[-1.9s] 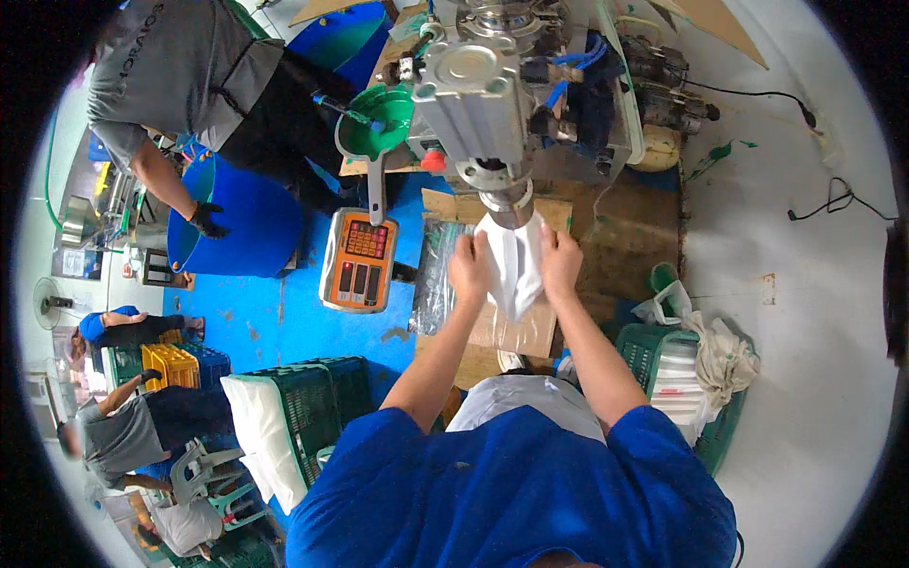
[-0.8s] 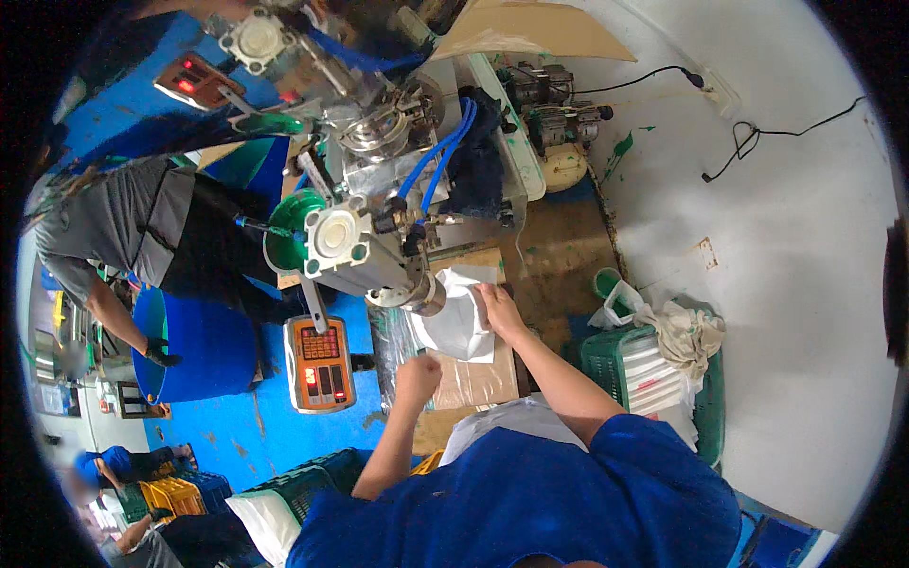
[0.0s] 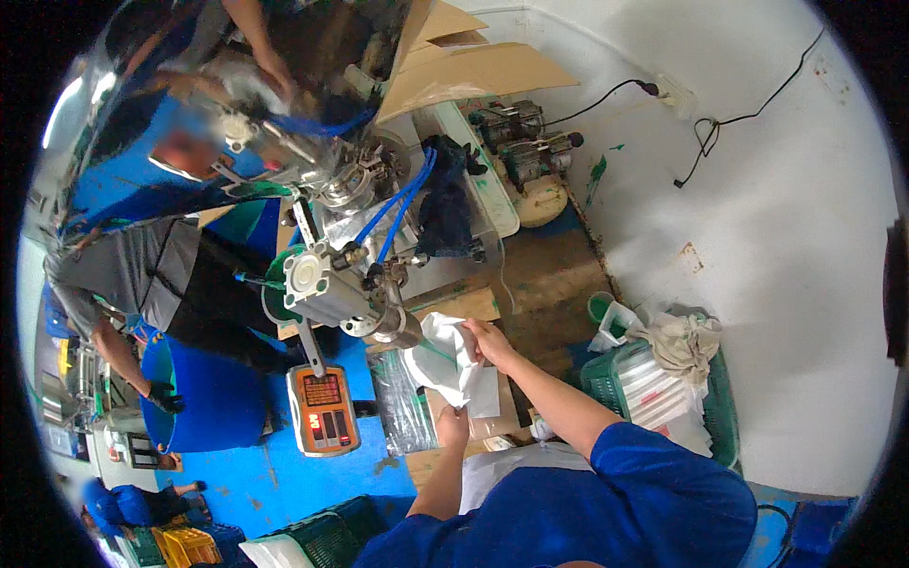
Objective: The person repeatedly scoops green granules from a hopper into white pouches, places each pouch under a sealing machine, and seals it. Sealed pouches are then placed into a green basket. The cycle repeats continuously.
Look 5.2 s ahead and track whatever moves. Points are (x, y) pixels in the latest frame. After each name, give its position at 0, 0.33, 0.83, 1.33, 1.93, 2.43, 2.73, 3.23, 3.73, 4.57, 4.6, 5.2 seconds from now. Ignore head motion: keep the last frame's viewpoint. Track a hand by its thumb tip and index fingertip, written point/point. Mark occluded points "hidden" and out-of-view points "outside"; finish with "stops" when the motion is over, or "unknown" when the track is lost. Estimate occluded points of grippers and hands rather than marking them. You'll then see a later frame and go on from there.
gray dipper with green paste: (283, 287) (283, 287) (283, 287) (283, 287) (283, 287) (283, 287) (283, 287) (283, 287) (283, 287) (283, 287) (283, 287) (291, 310)
left hand: (467, 408)/(458, 409) (463, 449)/(456, 451) (472, 470)/(470, 472) (472, 508)/(472, 514) (545, 435)/(534, 417) (475, 445)/(488, 423) (478, 439)/(472, 425) (497, 472)/(483, 465) (472, 501)/(468, 501) (381, 407)/(382, 407) (370, 408)/(371, 408) (249, 380)/(258, 383)
right hand: (471, 320)/(460, 328) (508, 348)/(509, 357) (526, 291)/(532, 286) (446, 195)/(452, 148) (497, 436)/(478, 455) (511, 478)/(485, 460) (501, 447)/(497, 455) (499, 383)/(485, 355) (528, 306)/(526, 294) (498, 315)/(508, 320) (493, 334)/(505, 340) (316, 356)/(327, 355)

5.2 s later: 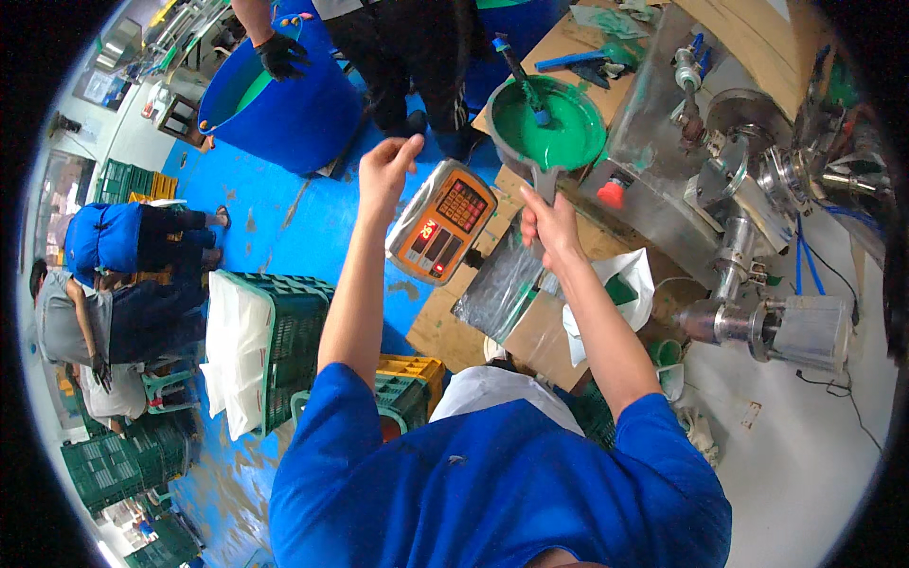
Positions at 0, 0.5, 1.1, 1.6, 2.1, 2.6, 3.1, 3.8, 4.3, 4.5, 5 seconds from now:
white pouch: (619, 294) (619, 294) (619, 294) (619, 294) (619, 294) (619, 294) (619, 294) (609, 298) (600, 333) (572, 381) (324, 549)
gray dipper with green paste: (547, 125) (534, 278) (613, 364) (647, 390) (667, 415) (664, 382) (528, 149) (559, 109) stops
spatula with black and blue handle: (524, 85) (490, 285) (533, 354) (562, 328) (596, 333) (555, 334) (473, 155) (532, 74) stops
left hand: (420, 141)/(420, 150) (469, 295)/(468, 279) (481, 355)/(480, 348) (496, 337)/(492, 329) (583, 363)/(594, 361) (499, 358)/(493, 348) (424, 303)/(410, 280) (581, 324)/(584, 318) (554, 335)/(550, 331) (530, 392)/(526, 401) (381, 563)/outside
right hand: (524, 189)/(530, 198) (546, 364)/(553, 362) (595, 426)/(598, 422) (627, 452)/(630, 452) (639, 473)/(642, 475) (646, 455)/(652, 453) (526, 241)/(535, 259) (640, 261)/(634, 266) (640, 298)/(647, 281) (618, 328)/(629, 325) (316, 499)/(316, 498)

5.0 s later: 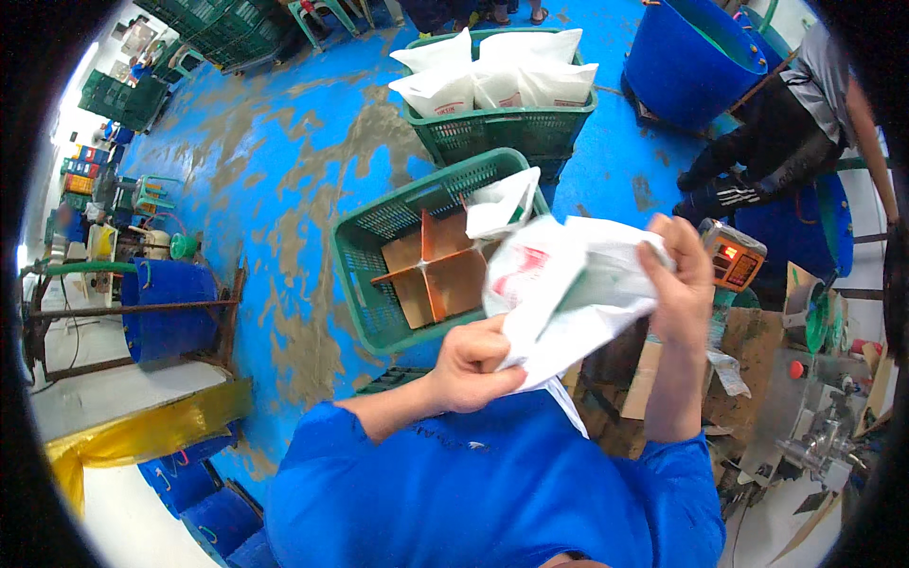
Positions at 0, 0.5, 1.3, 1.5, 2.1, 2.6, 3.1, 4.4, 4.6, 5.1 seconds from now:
white pouch: (568, 291) (434, 235) (499, 255) hidden hidden hidden hidden hidden hidden hidden
white pouch: hidden hidden hidden hidden (556, 543) (685, 414) (701, 396) (722, 408) stops
left hand: (517, 374)/(477, 369) (421, 277)/(413, 271) (619, 184)/(631, 180) (650, 335)/(653, 338) (633, 467)/(631, 463) (701, 391)/(686, 395) (732, 367)/(726, 359) (651, 343)/(649, 341) (642, 341)/(642, 338) (614, 359)/(615, 355)
right hand: (639, 254)/(650, 255) (446, 226)/(448, 214) (587, 501)/(585, 496) (548, 517)/(550, 506) (559, 542)/(568, 532) (697, 404)/(683, 399) (709, 426)/(696, 424) (723, 432)/(719, 417) (698, 441)/(692, 430) (738, 356)/(730, 349)

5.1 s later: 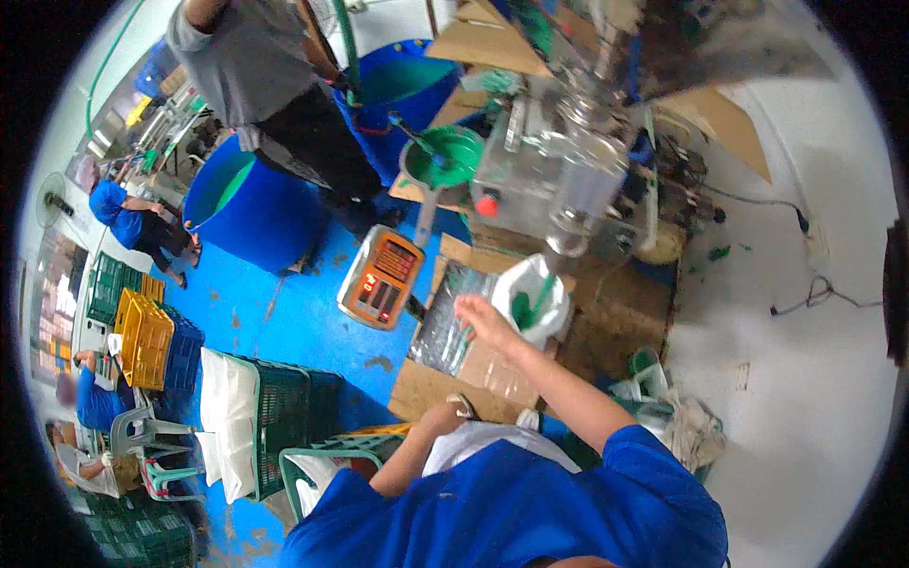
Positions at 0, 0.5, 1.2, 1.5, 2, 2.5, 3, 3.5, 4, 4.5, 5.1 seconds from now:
gray dipper with green paste: (443, 159) (425, 176) (426, 293) (457, 329) (494, 372) (505, 378) (515, 373) (589, 399) (596, 361) (429, 247) (440, 159)
spatula with black and blue handle: (420, 142) (408, 152) (396, 319) (410, 353) (428, 383) (448, 392) (452, 371) (516, 321) (487, 316) (399, 279) (418, 139)
left hand: (462, 419)/(464, 412) (361, 326)/(361, 334) (358, 311)/(362, 317) (350, 347)/(357, 356) (365, 379)/(369, 386) (388, 386)/(389, 395) (389, 366)/(393, 375) (515, 334)/(513, 329) (454, 325)/(458, 330) (386, 335)/(361, 307) (430, 334)/(432, 341)
right hand: (458, 306)/(455, 309) (424, 232)/(430, 239) (468, 362)/(482, 374) (495, 392)/(509, 402) (523, 433)/(533, 438) (531, 440)/(541, 445) (547, 440)/(557, 443) (595, 465)/(600, 466) (598, 431)/(606, 438) (472, 326)/(481, 333) (517, 239)/(519, 241)

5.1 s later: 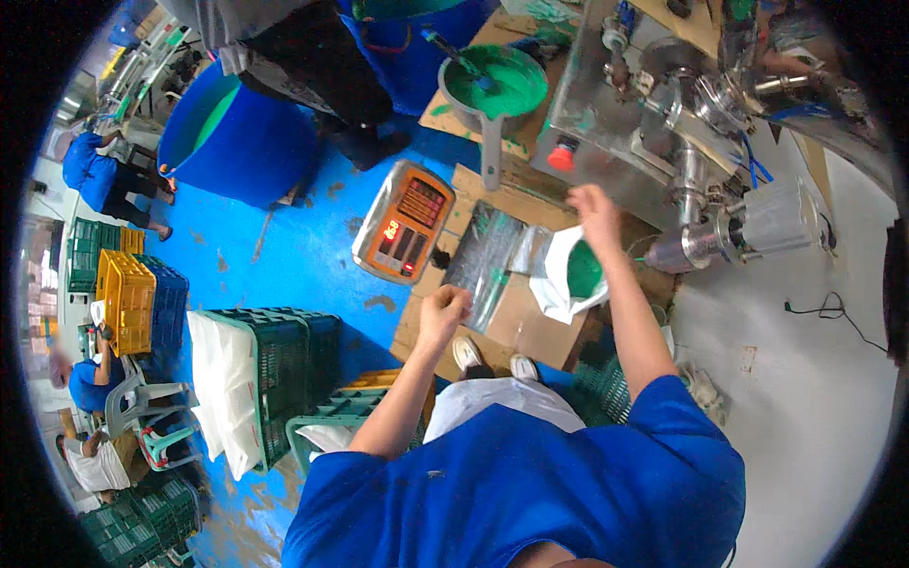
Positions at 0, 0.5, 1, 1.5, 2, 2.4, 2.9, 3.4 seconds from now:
white pouch: (574, 273) (582, 271) (508, 449) outside (353, 521) (338, 499) hidden hidden
white pouch: hidden hidden hidden hidden hidden hidden (605, 471) (658, 427)
left hand: (468, 294)/(469, 302) (557, 289)/(552, 288) (491, 472)/(493, 460) outside (358, 551)/(353, 555) (277, 504)/(273, 503) (461, 421)/(463, 417) (595, 390)/(594, 386)
right hand: (572, 193)/(572, 194) (603, 228)/(601, 229) (532, 386)/(540, 381) (334, 567)/(330, 562) (326, 514)/(337, 511) (522, 407)/(524, 404) (624, 438)/(618, 438) (642, 408)/(630, 402)

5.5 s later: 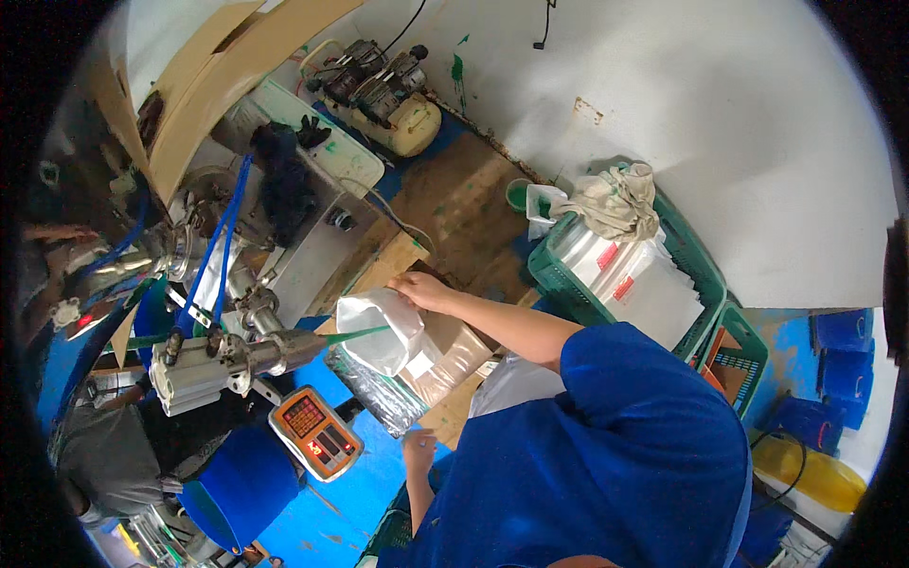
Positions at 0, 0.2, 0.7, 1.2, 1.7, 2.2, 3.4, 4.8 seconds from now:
gray dipper with green paste: (220, 351) (220, 351) (220, 351) (220, 351) (220, 351) (227, 374) (400, 432) (353, 427)
spatula with black and blue handle: hidden hidden hidden hidden (196, 381) (200, 415) (399, 504) (343, 498)
beige cloth rag: (615, 202) (615, 202) (618, 172) (624, 178) (620, 241) stops
left hand: (431, 435)/(431, 430) (440, 457)/(439, 457) (446, 424)/(447, 422) (466, 415)/(466, 414) (449, 431)/(450, 430) (323, 465)/(328, 464) (386, 515)/(394, 516) (335, 503)/(343, 498)
right hand: (391, 283)/(393, 291) (476, 255)/(476, 250) (624, 145)/(625, 135) (666, 245)/(674, 232) (338, 400)/(334, 385) (268, 384)/(279, 375) (477, 410)/(491, 396) (438, 413)/(453, 405)

